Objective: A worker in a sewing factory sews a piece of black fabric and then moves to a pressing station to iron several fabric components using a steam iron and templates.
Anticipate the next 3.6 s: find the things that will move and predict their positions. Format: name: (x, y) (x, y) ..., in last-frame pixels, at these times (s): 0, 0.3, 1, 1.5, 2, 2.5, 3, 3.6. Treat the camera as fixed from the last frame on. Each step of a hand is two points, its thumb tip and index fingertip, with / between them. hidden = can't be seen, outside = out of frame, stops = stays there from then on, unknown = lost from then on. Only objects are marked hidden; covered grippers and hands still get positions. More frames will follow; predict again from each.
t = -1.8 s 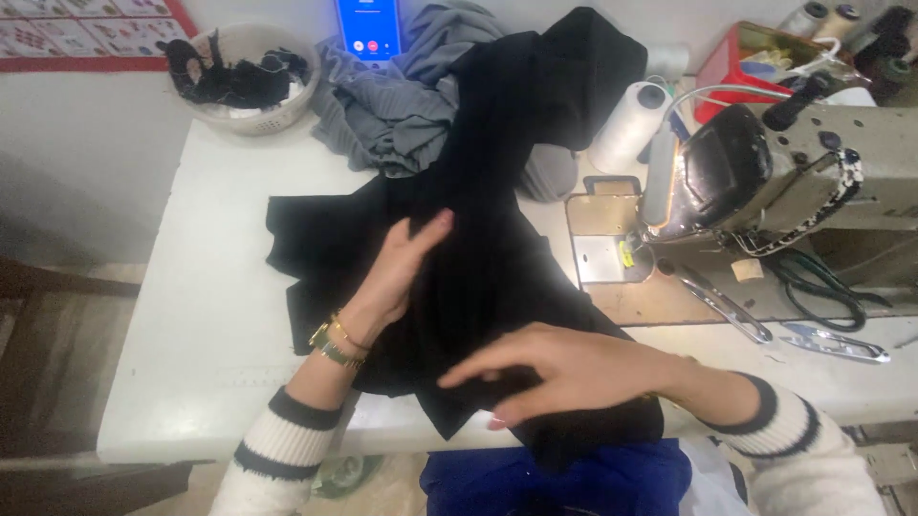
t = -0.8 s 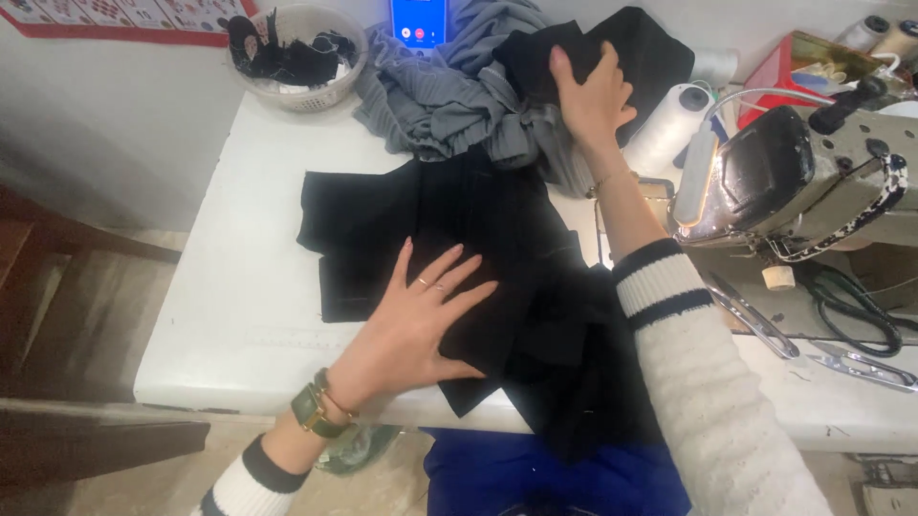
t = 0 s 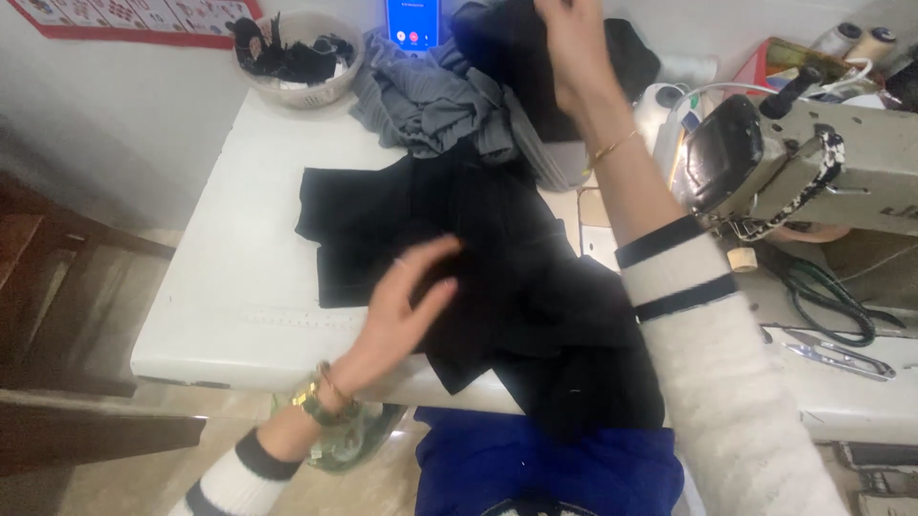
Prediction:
black fabric sleeve: (545, 60) (509, 49) (784, 369) (472, 311) (457, 311) (457, 311) (457, 311) hidden
left hand: (453, 287)/(458, 243) (486, 150)/(395, 66) (604, 333)/(639, 315) (414, 253)/(400, 214) (444, 328)/(412, 251) (403, 337)/(381, 257) (508, 335)/(507, 250) (530, 299)/(464, 260)
right hand: (551, 8)/(567, 34) outside/(660, 6) outside outside outside outside outside outside

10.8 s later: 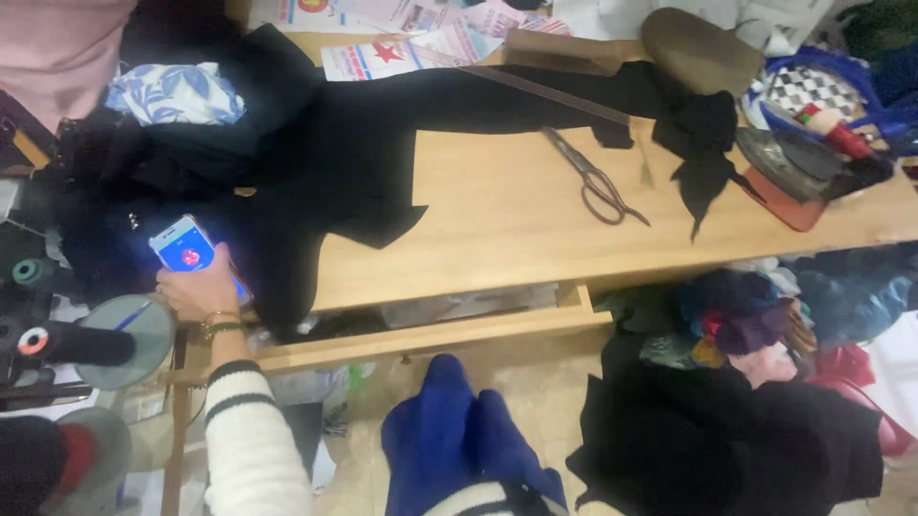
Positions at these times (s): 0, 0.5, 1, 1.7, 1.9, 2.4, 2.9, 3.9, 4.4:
smartphone with blue screen: (192, 258) (184, 241) (192, 252) stops
stack of black fabric pieces: hidden hidden hidden (539, 141) (486, 147) (492, 138) (500, 113) (506, 91) (506, 91)
long black fabric remnant: (394, 136) (394, 136) (380, 119) outside stops
large tailor's scissors: (595, 179) (595, 179) (595, 179) (586, 162) (584, 157) (595, 158) (595, 158) (590, 100) (587, 69)
small black fabric scrap: (700, 151) (700, 151) (700, 151) (700, 151) (700, 151) (696, 123) (649, 93) (647, 63) (647, 63)
left hand: (222, 246)/(171, 273) (223, 226)/(164, 247) (387, 180)/(334, 167) (496, 104)/(487, 94) (447, 134)/(422, 140) (518, 183)/(476, 146) (568, 140)/(531, 102) (641, 126)/(605, 97) (617, 104)/(595, 71)

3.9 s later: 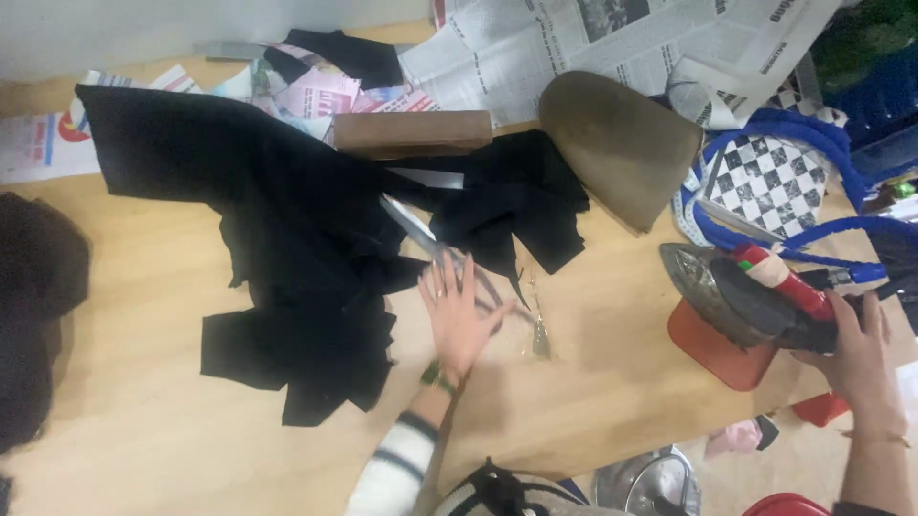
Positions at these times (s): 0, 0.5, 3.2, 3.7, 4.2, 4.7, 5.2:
stack of black fabric pieces: (308, 287) (308, 287) (388, 220) (406, 230) stops
brown padded pressing ham: (621, 146) (621, 146) (621, 146) (430, 401) (428, 398) (401, 412) (414, 406)
large tailor's scissors: (448, 261) (442, 212) hidden hidden hidden hidden hidden
left hand: (515, 299)/(468, 252) (487, 258)/(454, 212) unknown
right hand: (794, 347)/(829, 288) (690, 267)/(707, 240) (441, 265)/(436, 242) (399, 321)/(403, 300) (406, 319)/(411, 299) (361, 372)/(361, 341) (404, 357)/(416, 335)

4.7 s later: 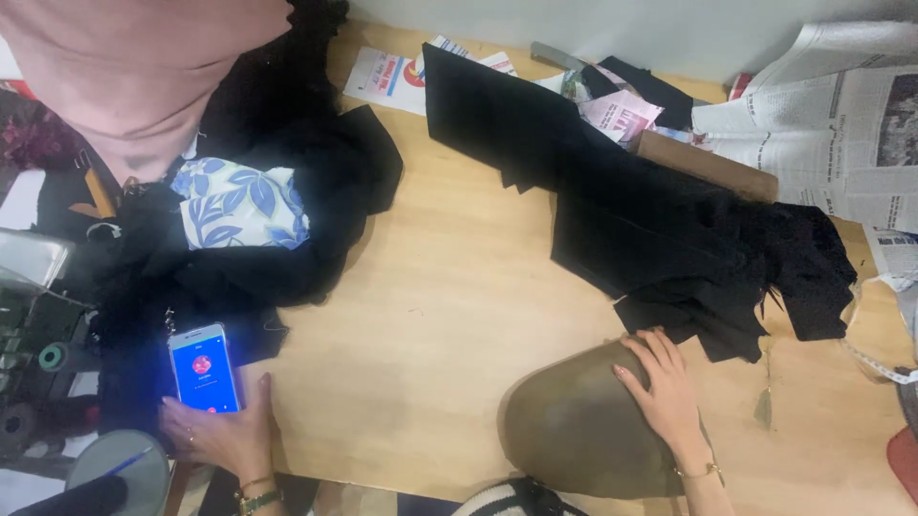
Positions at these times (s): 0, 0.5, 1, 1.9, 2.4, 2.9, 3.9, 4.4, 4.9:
smartphone with blue screen: (205, 377) (228, 384) (411, 293) (407, 234) stops
black fabric sleeve: hidden hidden hidden hidden hidden hidden (699, 297) (862, 471) (831, 474)
brown padded pressing ham: (602, 420) (617, 421) (650, 438) (691, 435) (715, 433) (718, 434) (713, 440) stops
white measuring tape: (882, 330) (882, 330) (882, 330) (882, 330) outside (885, 259) (799, 171) stops
left hand: (263, 370)/(162, 399) (274, 393)/(173, 413) (441, 305)/(384, 284) (629, 267)/(602, 225) (749, 406)/(727, 358) (757, 405)/(729, 361) (686, 336)/(643, 306) (739, 416)/(749, 344) (684, 397)/(677, 393)
right hand: (619, 370)/(623, 343) (663, 373)/(673, 358) (621, 388)/(623, 359) (803, 407)/(802, 379) (898, 322)/(901, 323) unknown

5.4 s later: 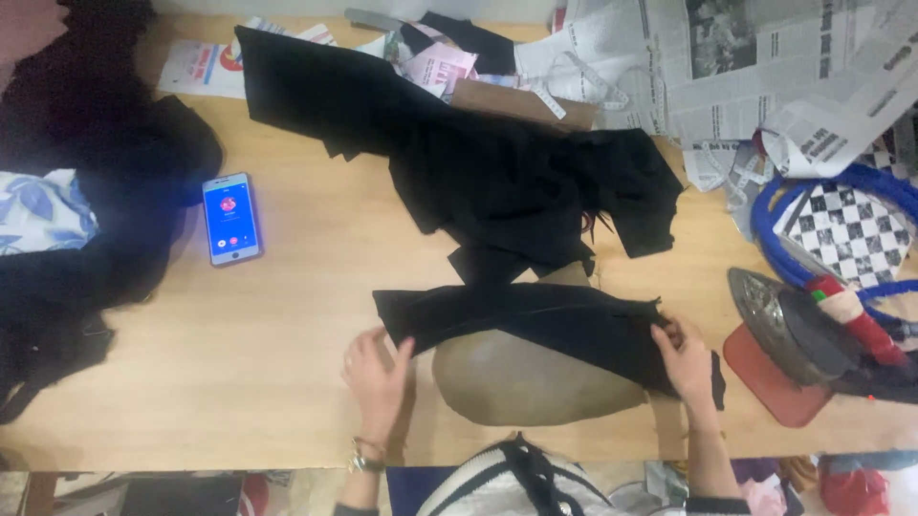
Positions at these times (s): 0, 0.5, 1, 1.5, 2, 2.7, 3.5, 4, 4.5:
black fabric sleeve: (552, 327) (551, 321) (558, 311) (583, 332) (592, 354) (585, 358) (592, 366) (593, 359) (603, 357)
left hand: (406, 341)/(382, 329) (385, 323)/(382, 330) (387, 287)/(383, 290) (399, 352)/(387, 325) (442, 376)/(425, 328) (450, 365)/(424, 333) (522, 390)/(510, 358) (544, 404)/(532, 362) (600, 418)/(588, 367)
right hand: (655, 328)/(661, 315) (679, 319)/(681, 318) (696, 315)/(701, 299) (770, 344)/(776, 332) (654, 337)/(655, 317) (627, 306)/(634, 297) (541, 379)/(539, 358) (587, 386)/(595, 369) (630, 395)/(633, 385)

